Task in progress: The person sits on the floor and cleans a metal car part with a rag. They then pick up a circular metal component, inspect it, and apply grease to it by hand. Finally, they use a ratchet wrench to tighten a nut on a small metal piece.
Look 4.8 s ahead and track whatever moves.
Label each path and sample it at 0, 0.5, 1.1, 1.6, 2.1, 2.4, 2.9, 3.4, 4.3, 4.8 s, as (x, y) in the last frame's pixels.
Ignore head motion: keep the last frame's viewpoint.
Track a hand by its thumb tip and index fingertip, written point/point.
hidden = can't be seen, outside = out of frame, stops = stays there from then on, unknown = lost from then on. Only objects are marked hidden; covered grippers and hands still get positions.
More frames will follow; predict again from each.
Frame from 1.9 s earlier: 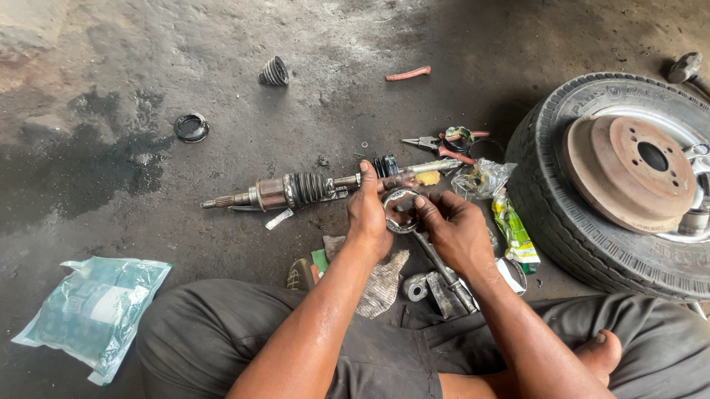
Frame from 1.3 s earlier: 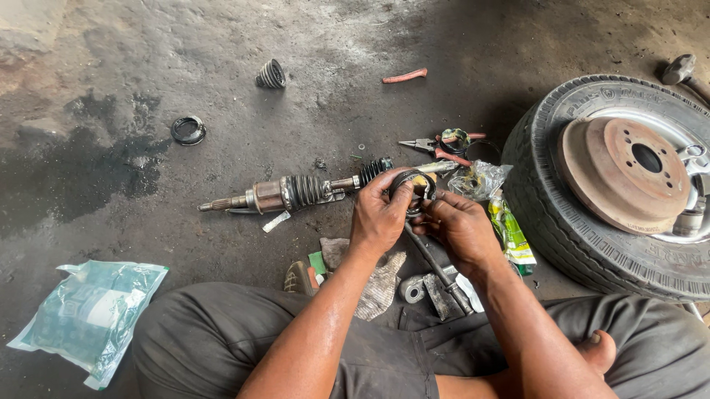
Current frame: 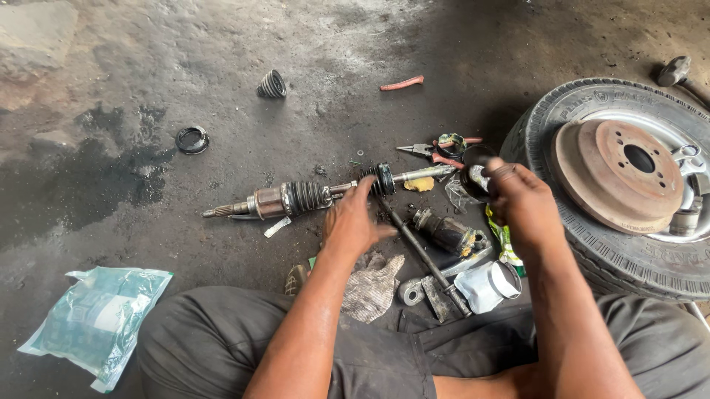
black rubber boot ring: (480, 173) (509, 165) (610, 25) (391, 105) (304, 178) (307, 182) (288, 168) (328, 128) (344, 212) (334, 216)
drive axle shaft with rubber boots: (331, 193) (326, 194) (380, 168) (332, 195) (304, 195) (295, 196) (280, 180) (306, 159) (287, 226) (282, 225)
dirty grey rag: (368, 287) (368, 287) (368, 287) (368, 287) (368, 287) (368, 287) (368, 287) (360, 288) (562, 232) (431, 195)
left hand: (382, 232)/(371, 179) (363, 203)/(363, 164) (406, 175)/(392, 135) (387, 196)/(360, 153) (372, 196)/(343, 145) (370, 185)/(333, 138) (344, 166)/(314, 140) (351, 164)/(320, 111) (321, 235)/(321, 184) (385, 203)/(439, 197)
right hand: (496, 161)/(488, 177) (559, 157)/(533, 148) (578, 78)/(578, 15) (367, 165)/(375, 92) (296, 158)/(337, 39) (291, 178)/(299, 139) (266, 176)/(283, 111) (378, 305)/(370, 284) (633, 240)/(625, 206) (408, 242)/(431, 182)

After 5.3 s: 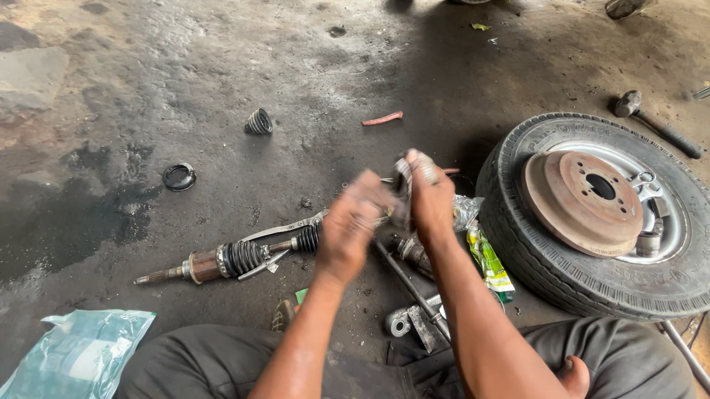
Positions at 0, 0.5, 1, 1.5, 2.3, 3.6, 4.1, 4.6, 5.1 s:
drive axle shaft with rubber boots: (277, 246) (277, 246) (277, 246) (277, 246) (277, 246) (277, 246) (278, 242) (267, 231) (235, 210)
dirty grey rag: (405, 194) (338, 210) (349, 215) (370, 229) (404, 219) (348, 267) (394, 340) stops
three-roller metal tripod joint: (456, 269) (456, 269) (456, 269) (456, 269) (456, 269) (456, 269) (456, 269) (464, 265) (436, 300)
left hand: (393, 218)/(385, 192) (336, 193)/(340, 190) (349, 200)/(356, 193) (374, 212)/(363, 200) (292, 190)/(350, 149) (306, 191)/(328, 188) (348, 241)/(341, 209) (332, 209)/(324, 202) (279, 181)/(257, 165)
right hand: (409, 163)/(399, 176) (363, 252)/(359, 195) (359, 263)/(350, 197) (372, 209)/(377, 169) (422, 195)/(399, 182) (346, 261)/(344, 242) (480, 242)/(471, 240) (464, 265)/(471, 263) (448, 313)/(435, 288)

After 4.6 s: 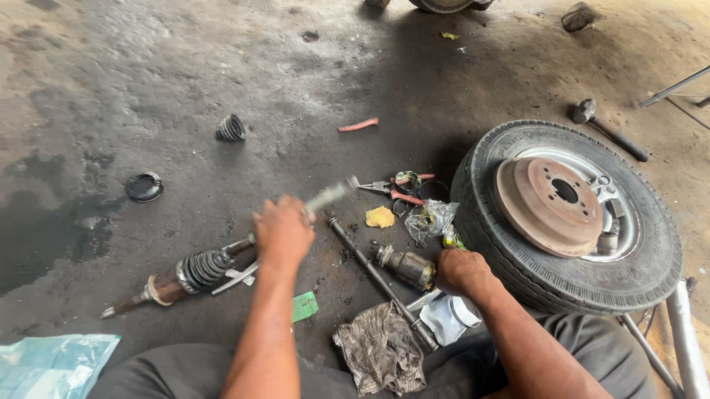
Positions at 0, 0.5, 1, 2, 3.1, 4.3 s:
drive axle shaft with rubber boots: (242, 245) (196, 246) (258, 249) (168, 244) (88, 263) (46, 316)
three-roller metal tripod joint: (442, 272) (416, 317) (415, 229) (116, 188) (162, 147) (104, 37)
steel ratchet wrench: (422, 303) (422, 303) (422, 303) (422, 303) (422, 303) (447, 259)
left hand: (310, 220)/(301, 213) (254, 199)/(231, 183) (328, 215)/(316, 204) (277, 208)/(258, 194) (203, 206)/(185, 187) (255, 88)/(186, 0)
right hand: (442, 271)/(448, 270) (428, 323)/(415, 297) (451, 216)/(437, 206) (302, 171)/(289, 126) (389, 212)/(384, 194) (519, 285)/(486, 247)

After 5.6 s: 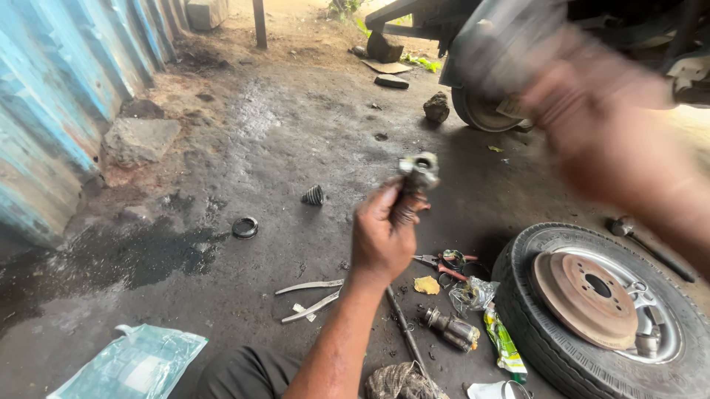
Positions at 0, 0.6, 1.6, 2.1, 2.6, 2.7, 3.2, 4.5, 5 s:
black rubber boot ring: hidden hidden (394, 241) (396, 244) (406, 247) (412, 247) (410, 254) (406, 257) (406, 258)
drive axle shaft with rubber boots: (397, 213) (392, 221) (384, 237) (386, 238) (396, 240) (401, 247) (401, 247) (398, 252) (399, 253)
three-roller metal tripod joint: (419, 168) (413, 170) (399, 169) (404, 170) (421, 174) (423, 175) (429, 184) (419, 193) (420, 192)
steel ratchet wrench: (510, 47) (449, 107) hidden hidden (463, 21) (418, 194) (475, 39) (460, 150) (498, 58)
left hand: (418, 195)/(421, 183) (411, 196)/(416, 183) (402, 198)/(405, 181) (406, 200)/(410, 188) (420, 202)/(427, 192) (421, 203)/(428, 198) (421, 207)/(428, 204) (415, 214)/(427, 204) (411, 217)/(422, 210)
right hand: (529, 137)/(513, 123) (490, 119)/(487, 105) (518, 97)/(538, 81) (541, 117)/(565, 105) (500, 126)/(488, 126) (474, 164)/(458, 162) (515, 107)/(496, 99) (508, 152)/(494, 124) (527, 127)/(508, 94)

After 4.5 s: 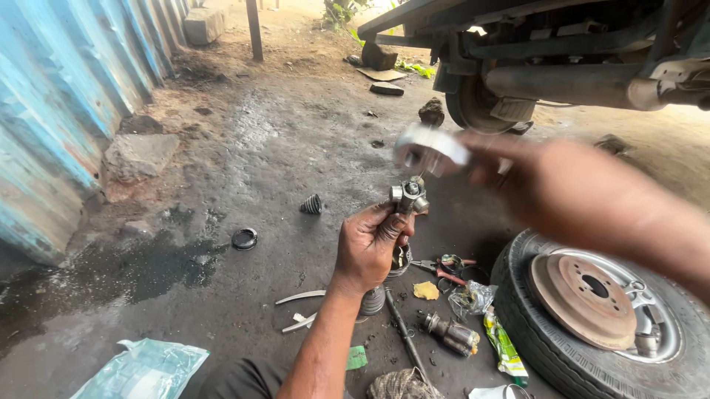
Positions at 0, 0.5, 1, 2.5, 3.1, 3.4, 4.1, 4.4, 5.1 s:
black rubber boot ring: (399, 259) (400, 260) (396, 248) (414, 258) (417, 264) (410, 257) (417, 261) (422, 259) (413, 259)
drive axle shaft with rubber boots: (392, 254) (392, 255) (386, 247) (402, 255) (408, 258) (402, 252) (409, 255) (413, 253) (405, 253)
three-roller metal tripod joint: (410, 195) (412, 195) (405, 182) hidden (439, 205) (430, 192) (439, 199) (442, 199) (435, 199)
steel ratchet wrench: (442, 153) (475, 63) hidden (424, 202) (466, 107) (494, 87) (588, 23) (446, 122) (572, 46)
left hand: (407, 216)/(419, 206) (403, 220)/(415, 212) (399, 206)/(410, 200) (427, 219)/(434, 211) (428, 229)/(438, 217) (426, 221)/(436, 207) (431, 226)/(440, 208) (438, 226)/(446, 224) (426, 217)/(441, 218)
right hand: (494, 153)/(481, 126) (513, 128)/(494, 96) (552, 120)/(536, 102) (473, 194)/(479, 187) (517, 149)/(495, 101) (500, 176)/(480, 125) (563, 118)/(550, 76) (511, 148)/(495, 116) (590, 105)/(567, 133)

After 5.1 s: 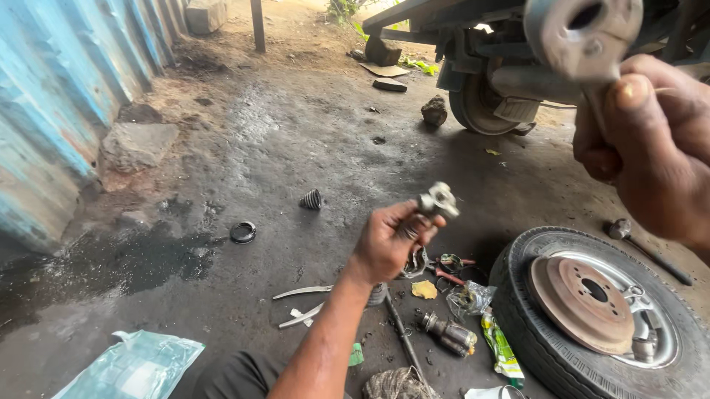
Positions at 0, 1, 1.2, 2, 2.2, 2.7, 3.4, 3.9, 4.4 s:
black rubber boot ring: (414, 262) (402, 266) (404, 265) hidden hidden hidden (437, 262) (410, 261) hidden
drive axle shaft with rubber boots: (406, 255) (398, 262) (398, 260) (406, 245) (418, 256) (420, 260) (425, 256) (402, 256) (403, 259)
three-roller metal tripod joint: (438, 201) (433, 205) (434, 203) (460, 183) (487, 200) (487, 203) (462, 212) (428, 206) (441, 223)
steel ratchet wrench: (586, 47) (450, 168) (596, 69) (517, 91) (499, 97) (606, 35) (568, 39) (541, 41) (420, 185)
left hand: (428, 219)/(444, 221) (412, 213)/(436, 217) (415, 213)/(442, 226) (450, 204)/(452, 189) (476, 224)/(473, 201) (480, 223)/(479, 202) (453, 236)/(461, 217) (421, 227)/(433, 225) (424, 236)/(441, 229)
right hand: (602, 108)/(576, 137) (507, 163)/(501, 157) (499, 175)/(507, 169) (527, 187)/(518, 164) (556, 181)/(541, 153) (580, 147)/(567, 158) (550, 187)/(533, 144) (513, 199)/(494, 162) (497, 229)/(455, 181)

